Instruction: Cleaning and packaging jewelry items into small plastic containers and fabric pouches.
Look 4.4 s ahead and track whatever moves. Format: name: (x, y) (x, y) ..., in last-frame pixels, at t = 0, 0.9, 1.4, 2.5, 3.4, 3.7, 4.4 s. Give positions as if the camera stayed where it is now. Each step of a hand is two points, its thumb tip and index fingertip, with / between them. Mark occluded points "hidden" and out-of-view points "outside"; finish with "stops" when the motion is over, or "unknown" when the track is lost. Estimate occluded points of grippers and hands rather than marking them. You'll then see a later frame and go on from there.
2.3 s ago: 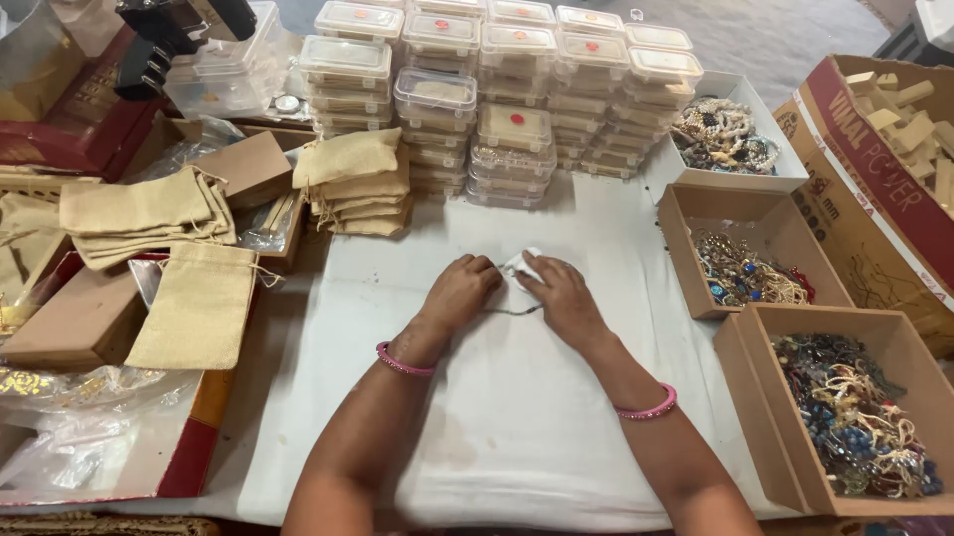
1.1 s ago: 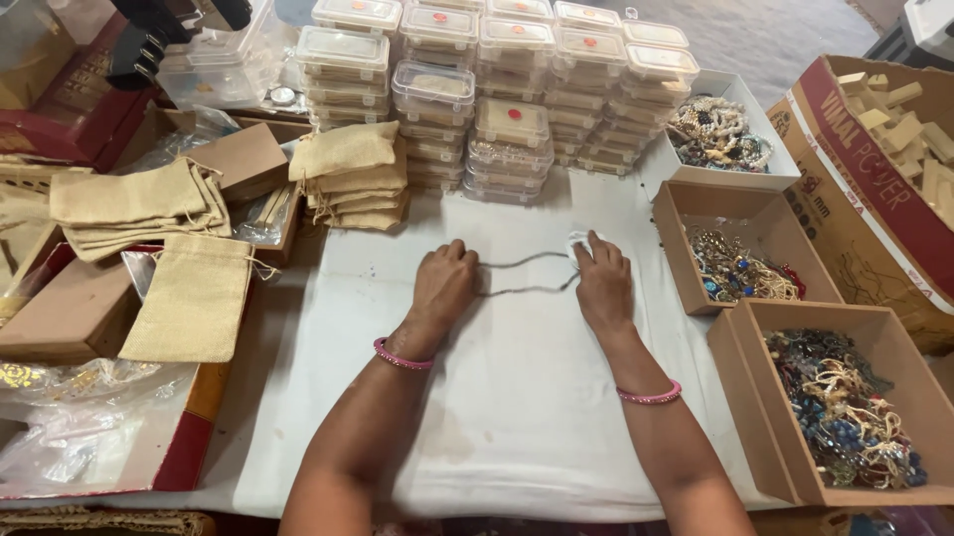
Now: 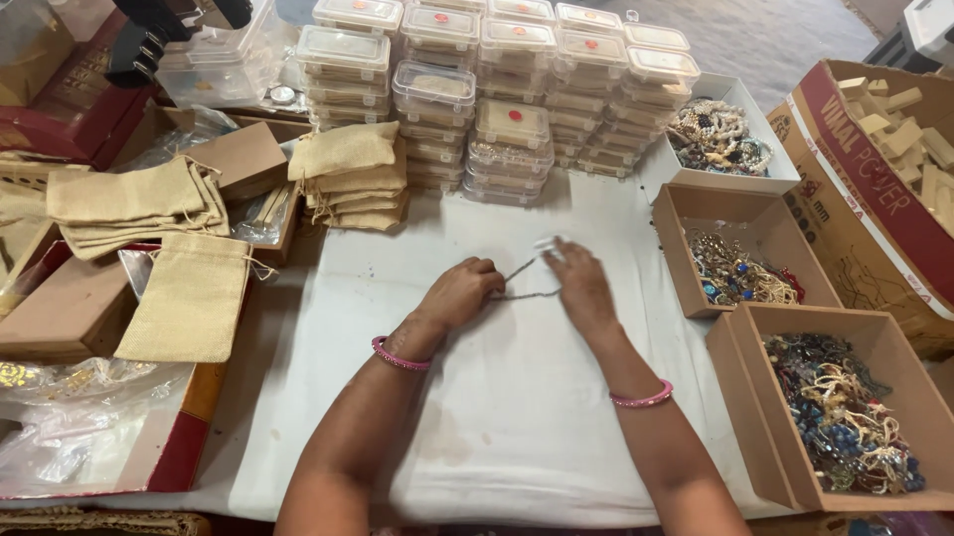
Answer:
white cleaning cloth: (547, 247) (576, 242) (580, 245) (585, 248) (530, 256) (562, 275) (519, 272)
dark beaded necklace: (526, 281) (538, 278) (538, 275) (530, 263) (489, 243) (522, 264) (530, 252)
left hand: (500, 295)/(500, 291) (496, 301)/(499, 286) (489, 287)/(494, 284) (485, 284)/(494, 279) (503, 284)/(503, 263) (504, 294)/(512, 288) (499, 286)/(496, 281)
right hand: (575, 268)/(544, 252) (589, 260)/(574, 243) (590, 267)/(577, 244) (591, 265)/(582, 246) (535, 281)/(523, 270) (577, 273)/(571, 275) (536, 289)/(515, 282)

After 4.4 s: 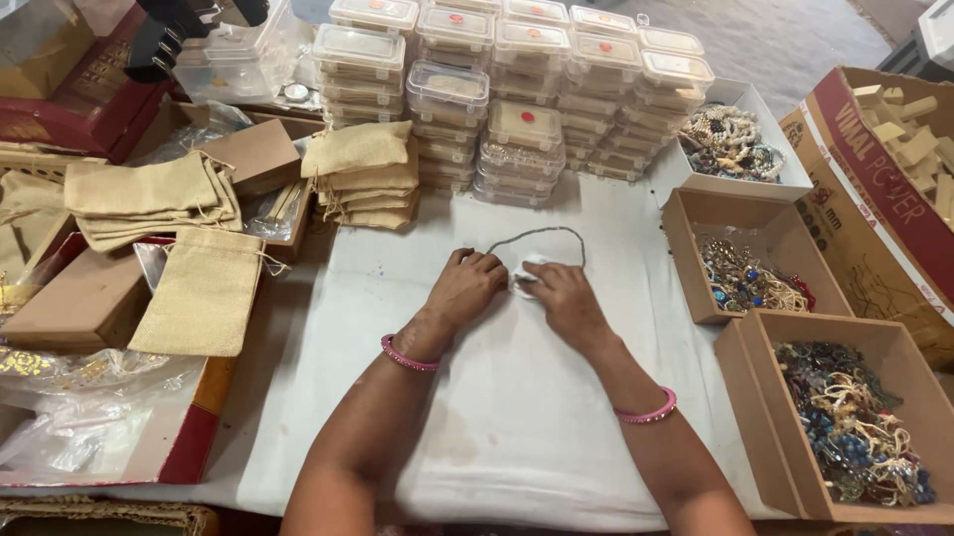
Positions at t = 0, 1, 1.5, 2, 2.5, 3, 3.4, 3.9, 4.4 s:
white cleaning cloth: (526, 272) (662, 250) stops
dark beaded necklace: (537, 253) (555, 276) (521, 272) (534, 279) (532, 287) (509, 266) (532, 286) (524, 277) (527, 272)
left hand: (504, 286)/(502, 281) (524, 275)/(510, 278) (509, 249)/(527, 244) (514, 268)/(525, 287) (524, 274)/(523, 280) (508, 269)/(508, 233) (522, 293)/(532, 290) (526, 282)/(531, 286) (522, 271)/(530, 277)
right hand: (541, 290)/(521, 282) (573, 257)/(583, 229) (520, 293)/(526, 286) (542, 271)/(555, 275) (541, 289)/(544, 283) (521, 297)/(529, 293) (543, 279)/(551, 278) (536, 282)/(532, 267) (540, 279)/(536, 268)

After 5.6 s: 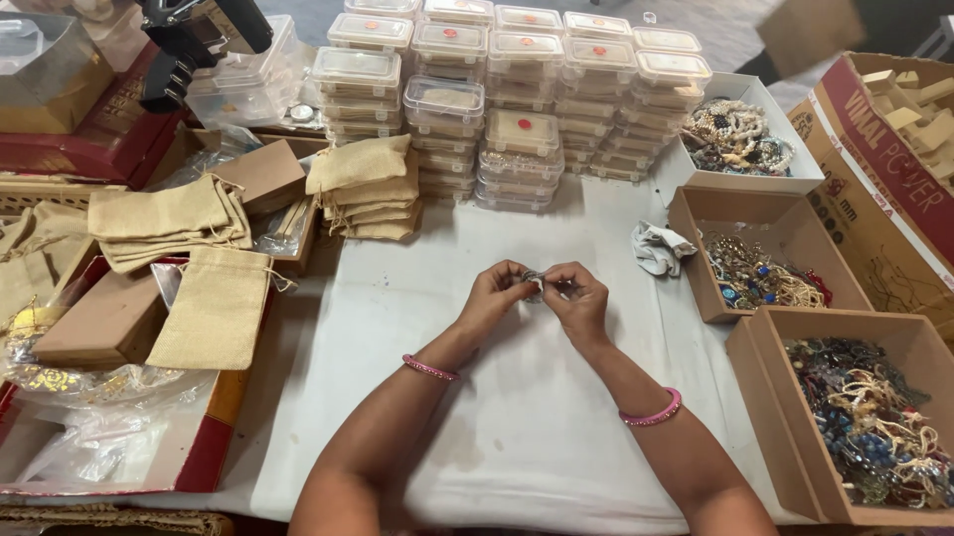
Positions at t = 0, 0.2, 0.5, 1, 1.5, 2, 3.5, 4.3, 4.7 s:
dark beaded necklace: (532, 283) (531, 278) (536, 281) (532, 283) (532, 288) (537, 292) (531, 290) (532, 309) (530, 319)
left hand: (532, 284)/(534, 277) (527, 277)/(531, 274) (532, 276)/(538, 276) (527, 277)/(530, 272) (527, 278)/(532, 274) (526, 275)/(530, 268) (522, 276)/(526, 269) (485, 314)/(475, 279) (169, 483)/(118, 496)
right hand: (544, 287)/(547, 280) (541, 285)/(540, 276) (543, 284)/(543, 278) (541, 284)/(543, 277) (537, 287)/(537, 279) (538, 290)/(543, 278) (536, 284)/(533, 272) (537, 302)/(533, 293) (538, 314)/(535, 301)

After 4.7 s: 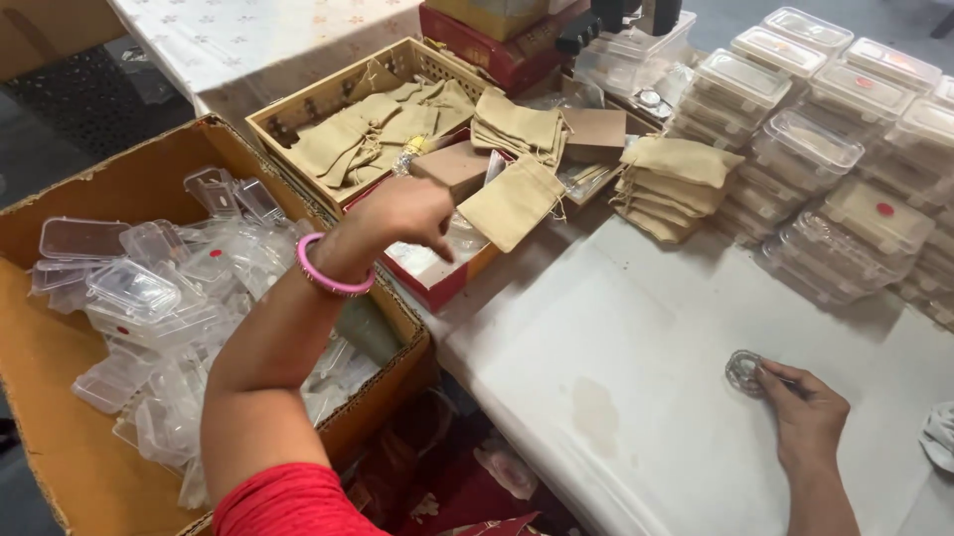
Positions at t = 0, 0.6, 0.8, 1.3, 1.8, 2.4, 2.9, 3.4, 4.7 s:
dark beaded necklace: (747, 372) (747, 368) (753, 370) (771, 379) (758, 379) (765, 373) (757, 377) (754, 379) (767, 370)
small clear plastic bag: hidden (620, 322) (725, 342) (781, 359) (787, 347) (772, 352) (782, 352) (766, 370) (762, 357)
left hand: (450, 260)/(424, 247) (613, 286)/(620, 285) (709, 313)/(724, 321) (755, 359)/(754, 342) (768, 343)/(772, 340) (766, 338)/(762, 339) (768, 349)/(760, 340) (738, 407)/(807, 354) (758, 370)/(768, 339)
right hand: (761, 373)/(765, 361) (760, 370)/(763, 360) (766, 369)/(768, 360) (783, 369)/(788, 362) (774, 375)/(780, 360) (779, 375)/(783, 357) (768, 376)/(769, 363) (768, 374)/(766, 363) (782, 368)/(787, 356)

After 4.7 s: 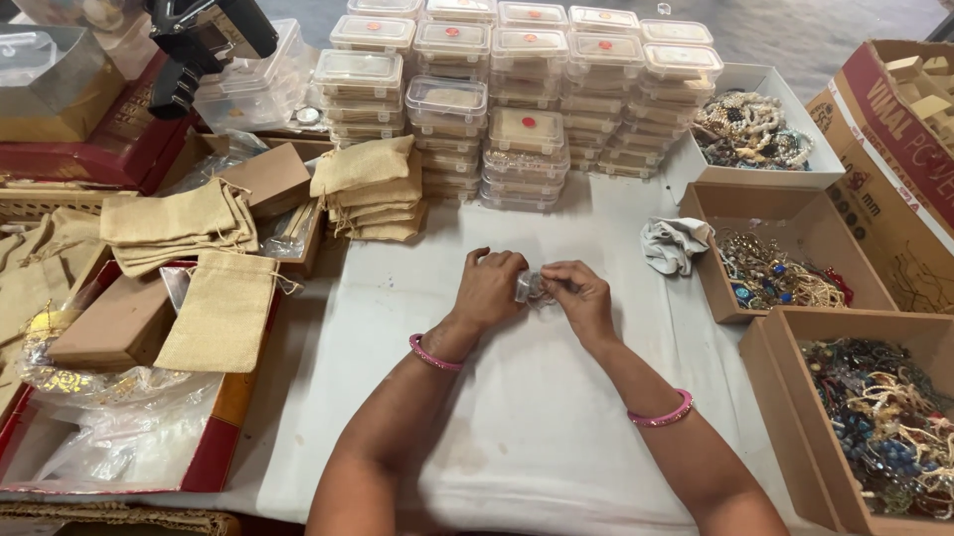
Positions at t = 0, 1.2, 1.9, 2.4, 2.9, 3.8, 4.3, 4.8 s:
dark beaded necklace: (538, 292) (530, 290) (518, 267) (538, 291) hidden hidden hidden hidden
small clear plastic bag: (528, 287) (529, 287) (518, 266) (538, 291) (526, 290) stops
left hand: (534, 295)/(523, 268) (533, 294)/(528, 272) (529, 280)/(531, 255) (535, 269)/(528, 244) (510, 258)/(505, 245) (506, 253)/(508, 237) (502, 256)/(483, 242) (142, 332)/(122, 315)
right hand: (545, 282)/(541, 272) (532, 295)/(536, 282) (551, 283)/(558, 264) (569, 264)/(580, 238) (511, 313)/(526, 262) (512, 308)/(528, 256) (520, 312)/(532, 264) (522, 312)/(525, 269)

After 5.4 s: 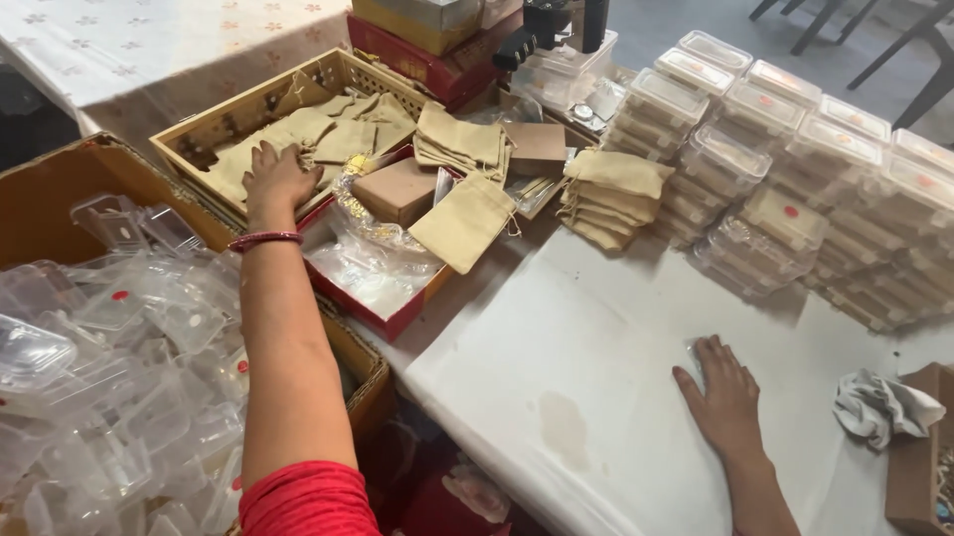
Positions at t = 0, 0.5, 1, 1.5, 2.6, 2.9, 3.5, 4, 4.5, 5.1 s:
small clear plastic bag: (693, 350) (693, 350) (693, 350) (693, 350) (693, 350) (693, 350) (728, 342) hidden hidden hidden
small beige drawstring pouch: hidden hidden hidden hidden (664, 216) (654, 290) (672, 302) (673, 302) (676, 303) (711, 319)
left hand: (322, 167)/(292, 145) (292, 178)/(275, 166) (294, 182)/(263, 160) (306, 180)/(289, 174) (649, 217)/(648, 213) (654, 337)/(647, 322) (683, 340)/(679, 335) (689, 342)/(692, 335) (689, 353)/(700, 341) (698, 363)/(717, 348)
right hand: (679, 374)/(704, 343) (679, 375)/(702, 343) (679, 375)/(702, 343) (682, 374)/(705, 343) (680, 373)/(705, 345) (680, 374)/(706, 344) (730, 360)/(736, 349) (688, 370)/(694, 359) (690, 375)/(699, 361) (703, 375)/(720, 358)

